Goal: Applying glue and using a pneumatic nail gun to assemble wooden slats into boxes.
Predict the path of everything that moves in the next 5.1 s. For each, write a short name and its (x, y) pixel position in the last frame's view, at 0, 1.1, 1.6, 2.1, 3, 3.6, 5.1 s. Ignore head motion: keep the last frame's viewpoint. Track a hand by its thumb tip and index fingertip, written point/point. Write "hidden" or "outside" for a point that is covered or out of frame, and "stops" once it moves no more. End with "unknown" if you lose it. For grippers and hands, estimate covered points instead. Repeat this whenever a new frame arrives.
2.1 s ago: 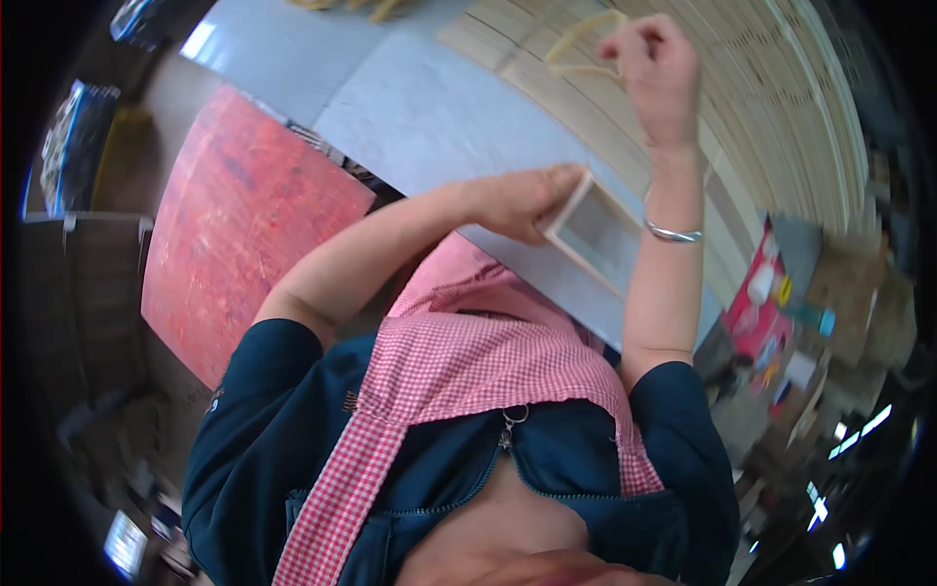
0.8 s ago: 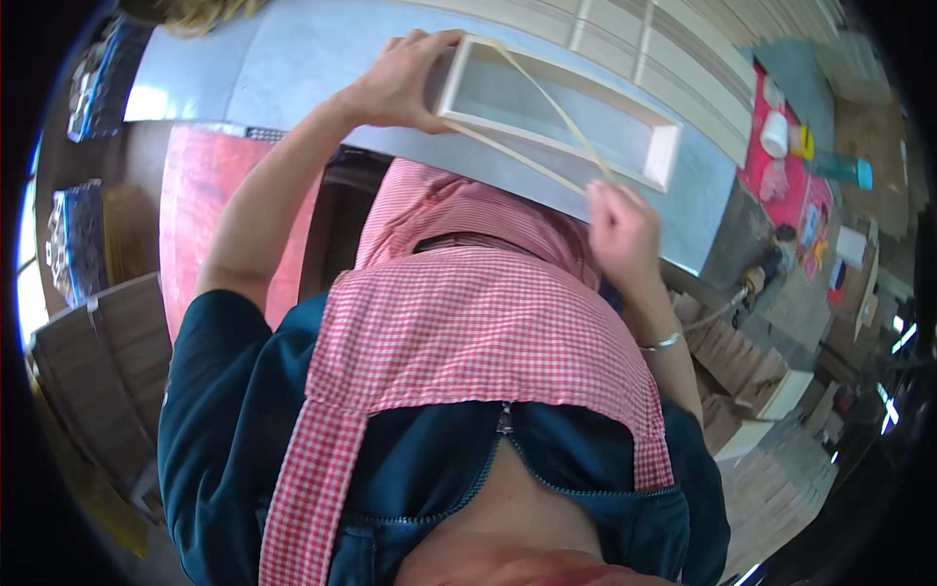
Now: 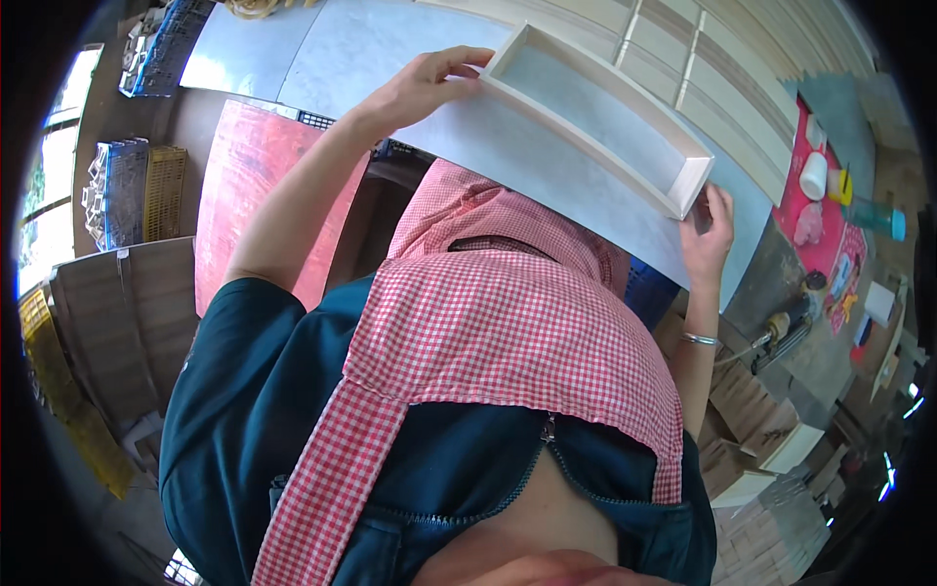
rectangular wooden box frame: (597, 122) (590, 130) (593, 131) (584, 137) (571, 141) (571, 141) (593, 121)
white glue bottle with red nozzle: (814, 174) (814, 174) (814, 174) (814, 174) (814, 174) (760, 127) (735, 157)
left hand: (484, 95)/(492, 49) (470, 104)/(477, 96) (476, 96)/(476, 90) (468, 105)/(471, 100) (440, 127)/(440, 87) (779, 167)/(755, 138) (583, 189)/(616, 162)
right hand: (686, 211)/(706, 177) (690, 218)/(690, 194) (691, 214)/(684, 194) (692, 199)/(688, 185) (805, 167)/(815, 186) (793, 180)/(798, 169) (760, 198)/(761, 151)

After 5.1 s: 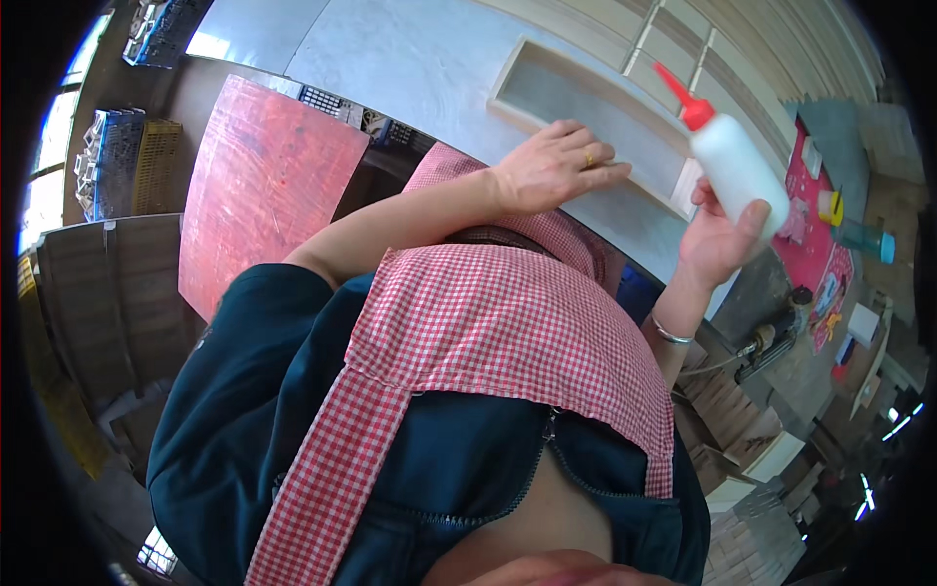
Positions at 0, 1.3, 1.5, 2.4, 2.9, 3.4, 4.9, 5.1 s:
rectangular wooden box frame: (597, 123) (601, 124) (602, 116) (608, 113) (609, 114) hidden (612, 104) (611, 108)
white glue bottle with red nozzle: (735, 166) (614, 79) (618, 67) (706, 143) (750, 207) (748, 245) (665, 183) (683, 207)
left hand: (583, 188)/(618, 164) (582, 214)/(598, 182) (581, 214)/(598, 181) (579, 212)/(595, 178) (577, 209)/(590, 177) unknown
right hand: (758, 204)/(760, 162) (608, 96)/(648, 67) (609, 82)/(653, 58) (697, 152)/(740, 143) (741, 211)/(777, 215) (740, 247)/(775, 252) (662, 192)/(702, 175) (680, 214)/(719, 200)

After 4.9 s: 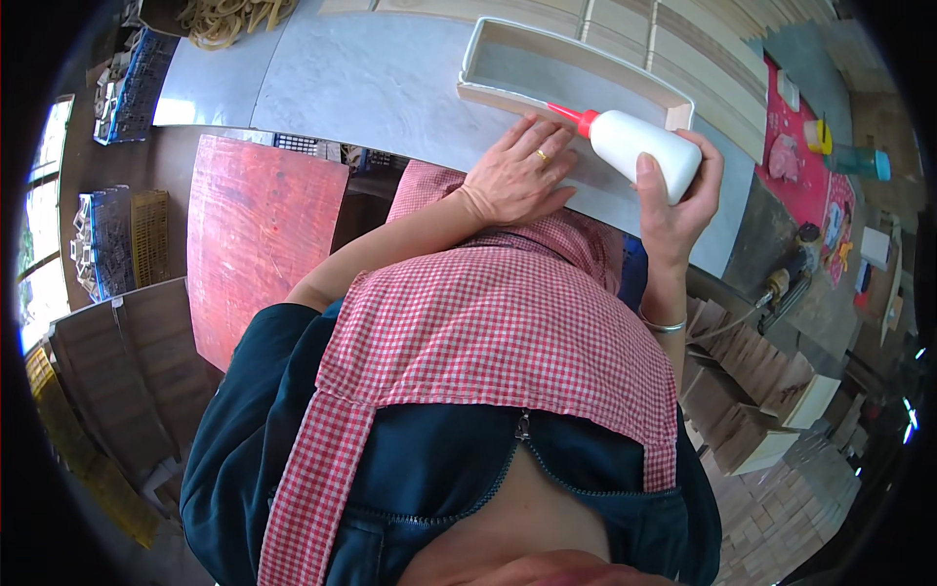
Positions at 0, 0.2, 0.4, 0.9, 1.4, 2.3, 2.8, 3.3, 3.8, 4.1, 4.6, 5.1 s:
rectangular wooden box frame: (574, 82) (574, 87) (576, 90) (577, 89) (572, 96) (572, 96) (572, 96) (572, 96) (572, 96) (572, 96) (545, 117) (543, 122)
white glue bottle with red nozzle: (641, 151) (664, 171) (692, 196) (733, 232) (787, 157) (786, 132) stops
thin wooden panel: hidden hidden hidden hidden hidden (818, 397) (804, 390) (857, 328) (557, 75) (574, 61) (559, 75) (555, 80)
left hand: (567, 189)/(573, 155) (566, 189)/(571, 155) (564, 188)/(569, 155) (563, 185)/(566, 152) (554, 190)/(560, 157) (534, 176)/(545, 151) (540, 177)/(546, 154) (544, 180)/(558, 149) (447, 80)/(468, 76) (442, 88)/(433, 71) (461, 94)/(452, 86) (456, 90)/(448, 87)
right hand: (641, 161)/(679, 134) (665, 179)/(702, 156) (694, 202)/(728, 184) (736, 239)/(764, 230) (785, 159)/(795, 177) (812, 177)/(819, 183) (824, 361)/(819, 383) (849, 302)/(888, 297) (634, 151)/(626, 62) (648, 125)/(650, 46) (623, 130)/(620, 61) (618, 132)/(612, 65)

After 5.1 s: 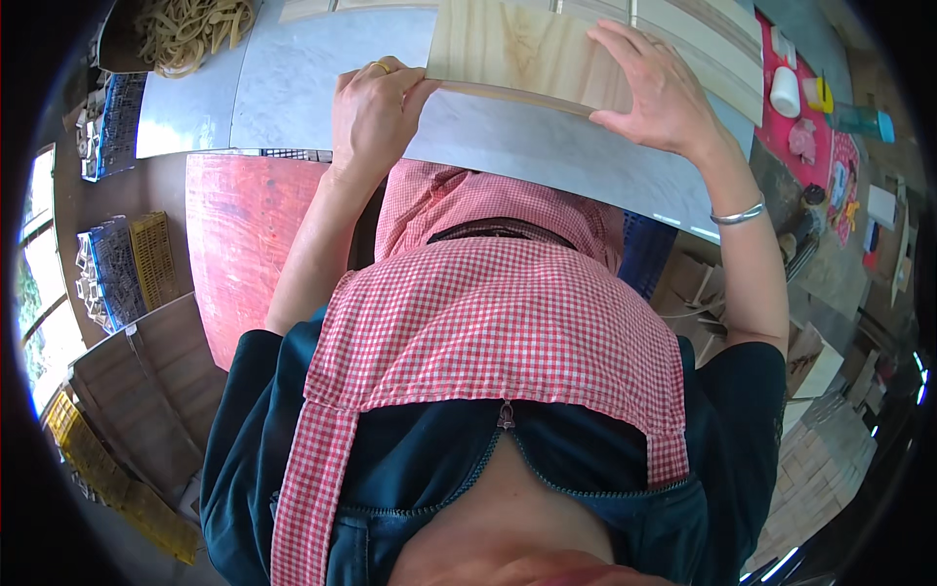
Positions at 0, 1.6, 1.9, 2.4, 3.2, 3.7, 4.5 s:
rectangular wooden box frame: (527, 100) (551, 104) hidden hidden hidden hidden hidden
thin wooden panel: (534, 56) (564, 66) (556, 65) (549, 68) (529, 88) (528, 88) (540, 90)
left hand: (430, 80)/(423, 77) (440, 72)/(434, 56) (616, 120)/(626, 76) (615, 129)/(619, 87) (599, 137)/(600, 97) (602, 137)/(602, 98) (617, 140)/(610, 104)
right hand: (607, 104)/(594, 35) (685, 125)/(688, 128) (672, 78)/(673, 82) (662, 84)/(666, 85) (638, 138)/(631, 146) (636, 155)/(634, 157) (652, 162)/(657, 171)

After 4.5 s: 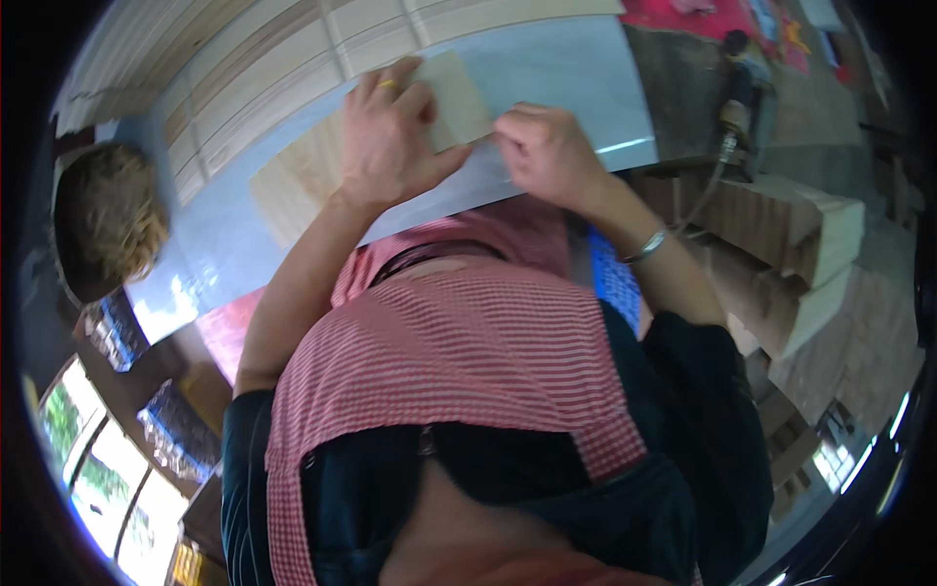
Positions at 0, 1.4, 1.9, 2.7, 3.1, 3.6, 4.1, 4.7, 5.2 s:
yellow pneumatic nail gun: (742, 95) (590, 158) (596, 142) (566, 89) (559, 67) (529, 18) (559, 13) (555, 132) (544, 137)
left hand: (460, 142)/(427, 120) (482, 133)/(455, 84) (484, 133)/(458, 87) (476, 133)/(450, 87) (478, 126)/(448, 87) (479, 131)/(447, 84) (368, 186)/(329, 108) (369, 190)/(330, 124) (369, 189)/(329, 120)
right hand: (507, 138)/(516, 144) (572, 196)/(594, 184) (578, 194)/(597, 183) (555, 147)/(574, 145) (566, 127)/(588, 131) (531, 72)/(563, 74) (564, 75)/(592, 80) (553, 194)/(571, 187) (542, 201)/(561, 200)

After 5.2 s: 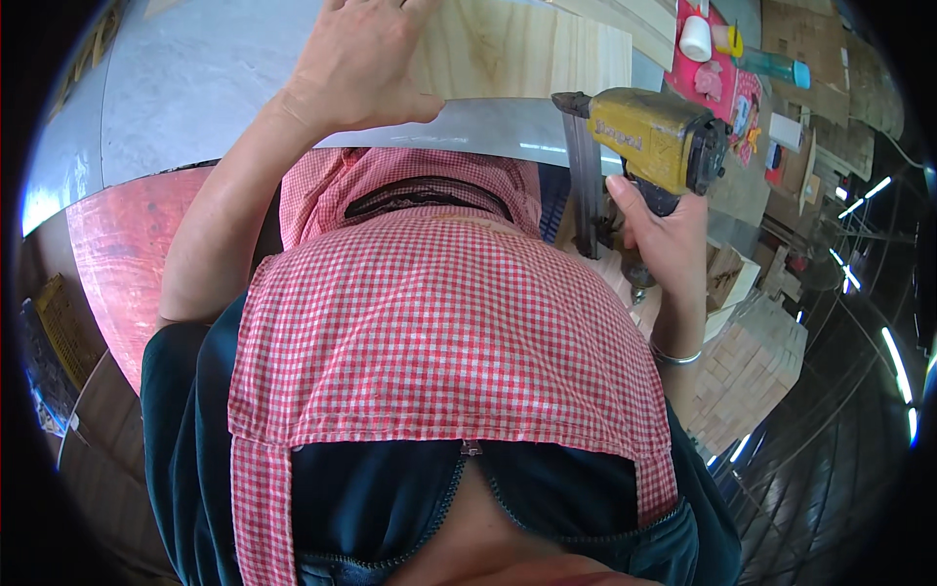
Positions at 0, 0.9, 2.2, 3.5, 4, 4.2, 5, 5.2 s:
rectangular wooden box frame: hidden (396, 73) (401, 61) (401, 61) (397, 59) (394, 56) (391, 53) (371, 48)
thin wooden panel: (490, 47) (476, 40) (421, 15) (421, 15) (521, 49) (523, 50) (526, 53) (501, 41)
yellow pneumatic nail gun: (646, 144) (543, 128) (539, 56) (620, 1) (661, 45) (651, 39) (658, 29) (712, 75)
left hand: (440, 90)/outside (411, 96)/outside (333, 96)/(293, 9) (357, 89)/(327, 18) (512, 93)/(520, 38) (514, 88)/(520, 34) (507, 86)/(521, 33) (492, 94)/(509, 33)
right hand: (617, 185)/(623, 190) (506, 193)/(527, 154) (503, 121)/(525, 94) (588, 57)/(600, 54) (639, 87)/(647, 89) (633, 82)/(641, 80) (647, 70)/(660, 76) (699, 99)/(708, 108)

